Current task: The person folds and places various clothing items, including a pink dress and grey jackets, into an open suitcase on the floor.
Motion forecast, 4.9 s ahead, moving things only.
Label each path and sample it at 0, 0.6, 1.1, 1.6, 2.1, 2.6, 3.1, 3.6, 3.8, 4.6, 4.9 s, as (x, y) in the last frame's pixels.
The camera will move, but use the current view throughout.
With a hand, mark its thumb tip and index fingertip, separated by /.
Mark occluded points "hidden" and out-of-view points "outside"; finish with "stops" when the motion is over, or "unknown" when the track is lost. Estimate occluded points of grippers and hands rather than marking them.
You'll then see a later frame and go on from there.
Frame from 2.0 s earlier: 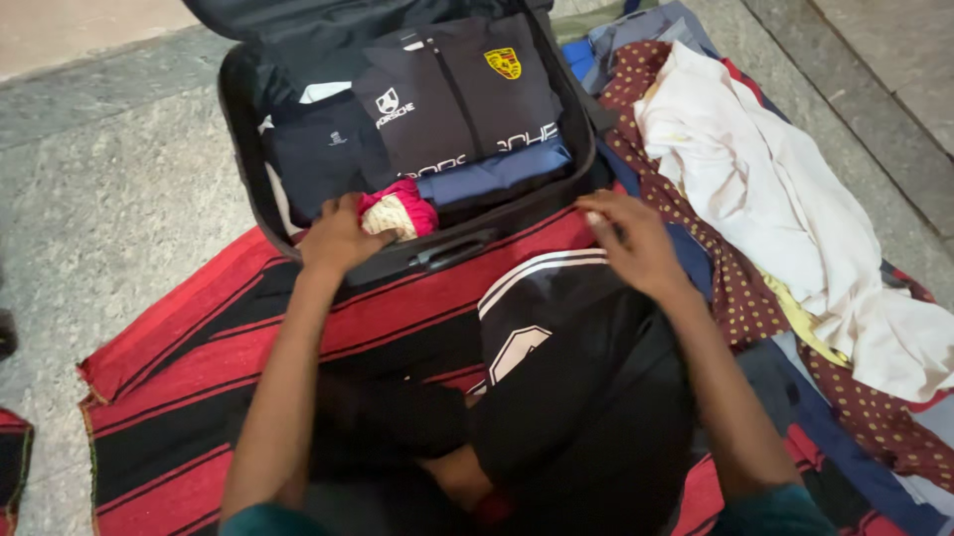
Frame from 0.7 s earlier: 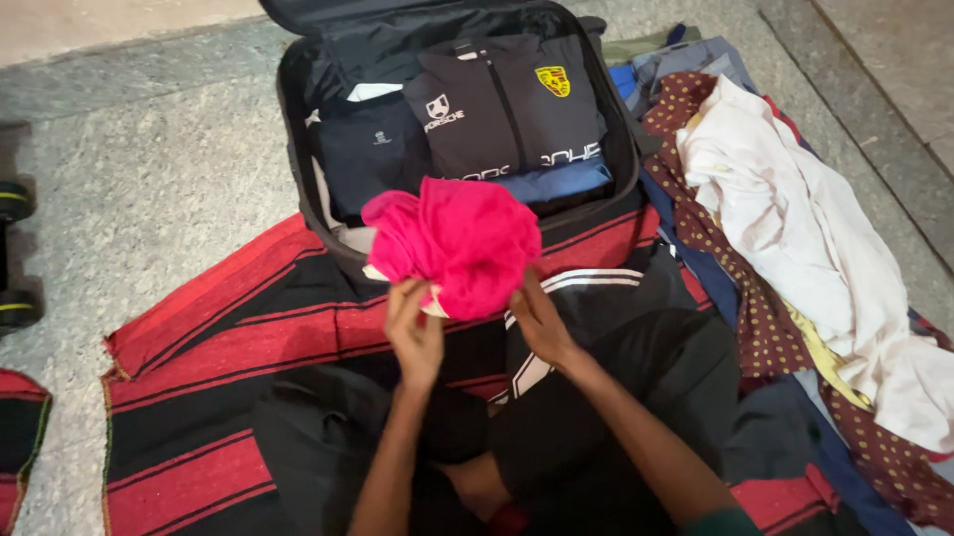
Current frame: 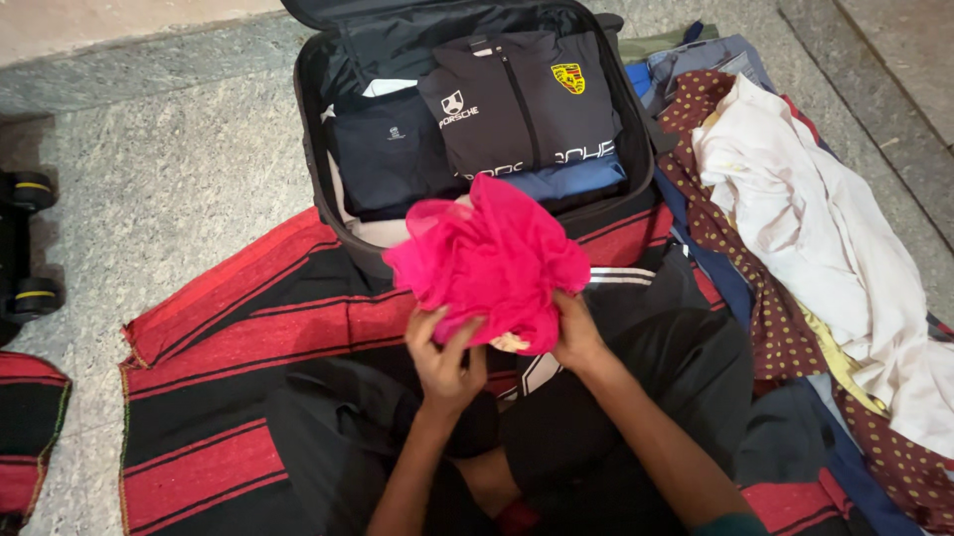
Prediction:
pink dress with cream floral bodice: (487, 265) (453, 344) (457, 348) (462, 352) (490, 343) (490, 323) (488, 320) (487, 317) (486, 314) (485, 301) (477, 321)
right hand: (545, 286)/(532, 267) (514, 308)/(514, 267) (528, 359)/(526, 279) (505, 353)/(507, 328) (568, 280)/(558, 268) (562, 243)/(554, 218) (547, 251)/(570, 206) (528, 270)/(558, 208) (538, 271)/(584, 216) (473, 409)/(460, 404) (538, 496)/(489, 475)

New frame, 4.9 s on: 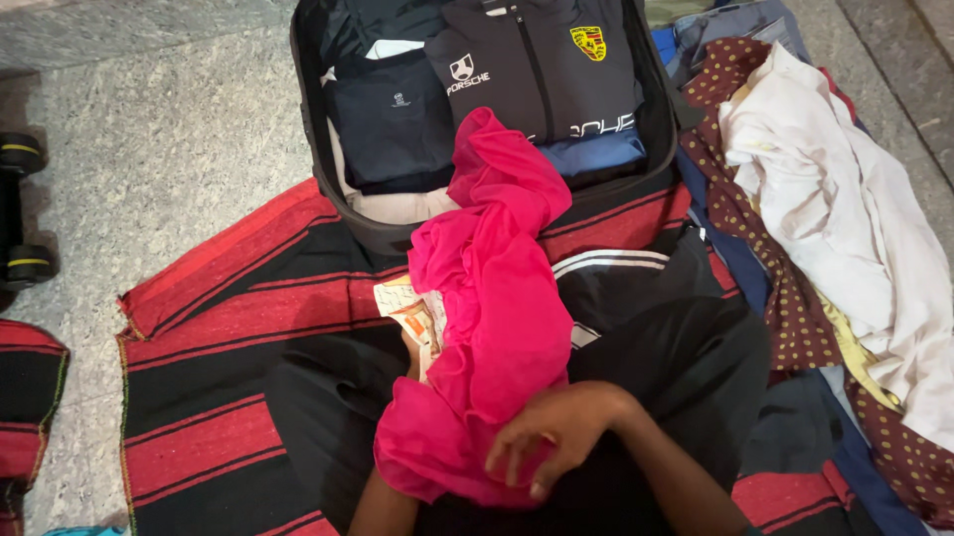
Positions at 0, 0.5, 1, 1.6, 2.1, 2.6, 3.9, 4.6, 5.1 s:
right hand: (543, 496)/(494, 472) (448, 476)/(408, 443) (529, 461)/(487, 442) (542, 323)/(526, 291) (617, 264)/(637, 235) (549, 291)/(565, 261) (513, 326)/(529, 291) (498, 354)/(472, 320) (572, 284)/(562, 273)

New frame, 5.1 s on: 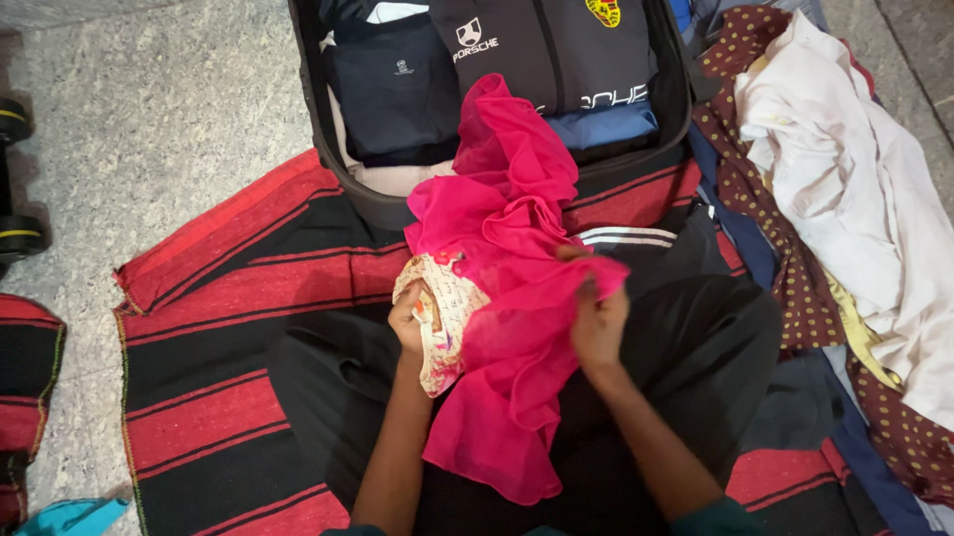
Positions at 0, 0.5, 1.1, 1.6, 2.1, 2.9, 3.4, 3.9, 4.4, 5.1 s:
pink dress with cream floral bodice: (499, 293) (502, 293) (503, 293) (505, 294) (508, 291) (510, 298) (518, 299) (502, 315) (500, 321) (513, 339)
left hand: (413, 285)/(436, 261) (411, 289)/(441, 271) (431, 300)/(449, 290) (429, 303)/(454, 270) (432, 307)/(462, 284) (440, 312)/(459, 306) (445, 308)/(462, 317) (450, 316)/(474, 318) (450, 316)/(466, 323) (470, 337)/(477, 342)
right hand: (580, 274)/(570, 262) (664, 260)/(681, 234) (497, 324)/(491, 300) (577, 259)/(636, 225) (486, 327)/(465, 306) (534, 273)/(534, 235) (595, 240)/(637, 206) (520, 284)/(513, 260) (531, 279)/(526, 249) (562, 256)/(579, 232)

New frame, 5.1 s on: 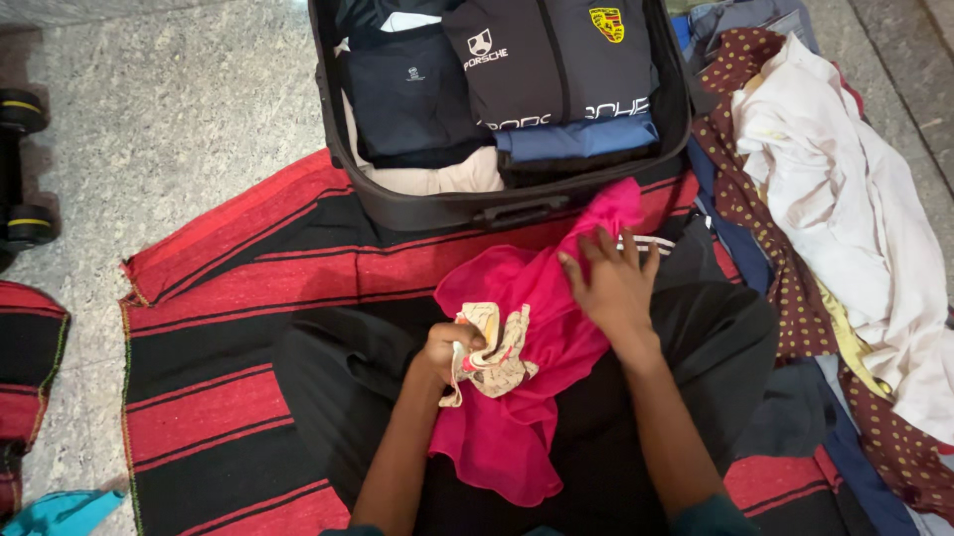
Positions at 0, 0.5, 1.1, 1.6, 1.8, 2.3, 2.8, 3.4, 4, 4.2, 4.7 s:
pink dress with cream floral bodice: (514, 339) (509, 348) (506, 344) (508, 342) (513, 333) (520, 322) (503, 176) (504, 219) (505, 236) (512, 251) (510, 277)
left hand: (471, 337)/(477, 342) (451, 317)/(476, 310) (459, 313)/(491, 295) (493, 347)/(508, 296) (488, 368)/(506, 319) (455, 262)/(463, 283) (382, 24)/(386, 9) (449, 266)/(415, 239) (395, 263)/(419, 252) (424, 274)/(438, 264) (377, 326)/(401, 304)
right hand: (565, 258)/(582, 236) (531, 293)/(518, 266) (510, 339)/(512, 268) (545, 290)/(557, 279) (578, 264)/(591, 261) (600, 236)/(618, 247) (582, 69)/(610, 8) (587, 226)/(623, 196) (621, 224)/(588, 216) (582, 274)/(565, 248) (658, 304)/(612, 274)

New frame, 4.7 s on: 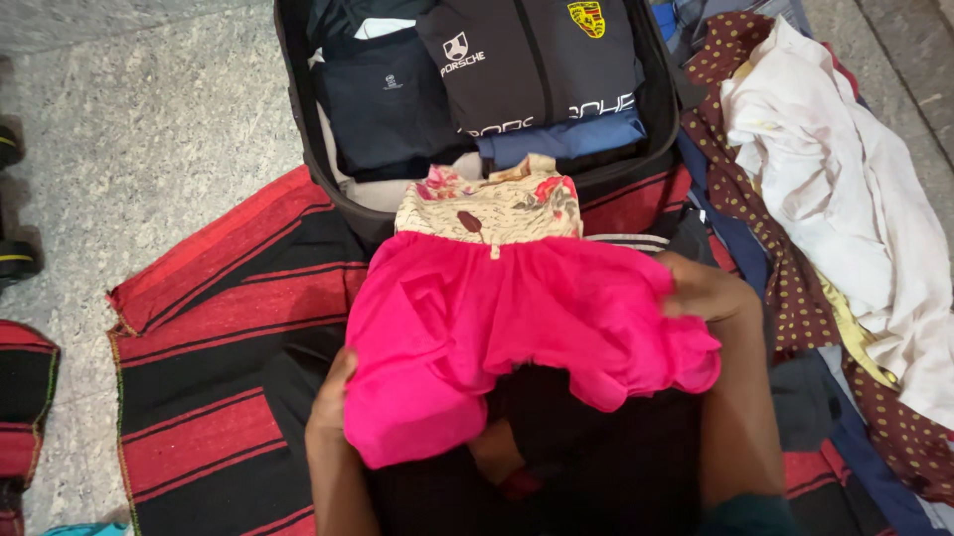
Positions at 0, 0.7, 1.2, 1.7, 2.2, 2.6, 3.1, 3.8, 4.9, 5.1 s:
pink dress with cream floral bodice: (499, 290) (487, 283) (502, 268) (489, 288) (496, 326) (487, 375) (473, 325) (488, 374) (488, 347) (491, 325)
left hand: (365, 348)/(391, 321) (449, 308)/(383, 261) (398, 280)/(362, 255) (489, 325)/(482, 296) (458, 328)/(479, 310) (417, 332)/(439, 298) (424, 298)/(417, 268) (456, 356)/(473, 307) (425, 294)/(430, 277) (426, 263)/(426, 251)
right hand: (653, 314)/(605, 281) (545, 230)/(567, 192) (581, 215)/(573, 201) (515, 308)/(487, 297) (517, 315)/(511, 249) (566, 323)/(546, 299) (531, 313)/(544, 268) (502, 323)/(496, 261) (580, 232)/(580, 224) (602, 189)/(596, 185)

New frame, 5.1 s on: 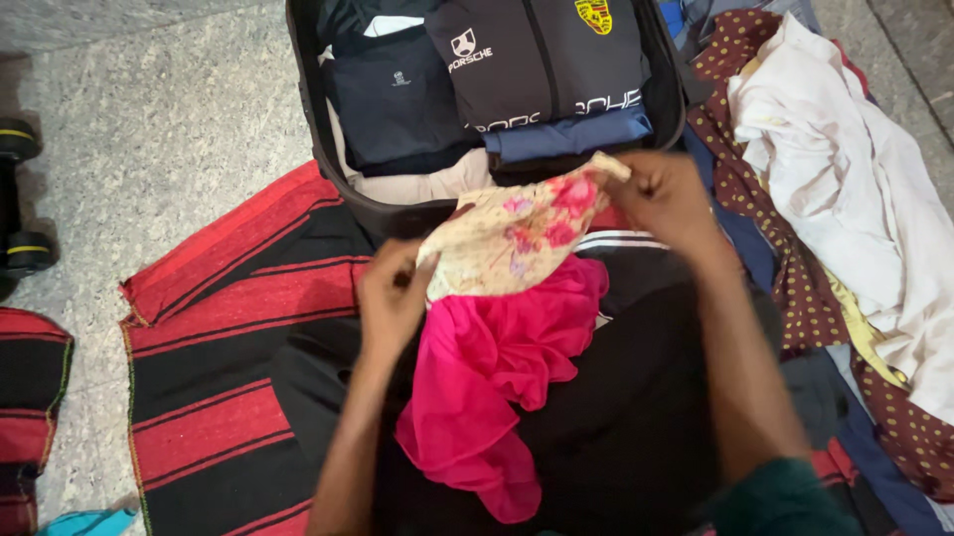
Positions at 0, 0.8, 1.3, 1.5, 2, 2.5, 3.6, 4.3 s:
pink dress with cream floral bodice: (495, 320) (488, 187) (491, 195) (490, 198) (494, 206) (493, 203) (497, 243) (507, 265)
left hand: (431, 259)/(431, 248) (411, 247)/(343, 226) (429, 268)/(425, 255) (429, 273)/(420, 252) (435, 286)/(426, 266) (417, 267)/(337, 249) (432, 284)/(425, 282) (454, 290)/(450, 286)
right hand: (604, 186)/(599, 183) (592, 219)/(640, 172) (561, 229)/(556, 217) (565, 237)/(561, 219) (554, 254)/(550, 234) (553, 258)/(615, 182) (554, 253)/(569, 214) (558, 253)/(565, 246)

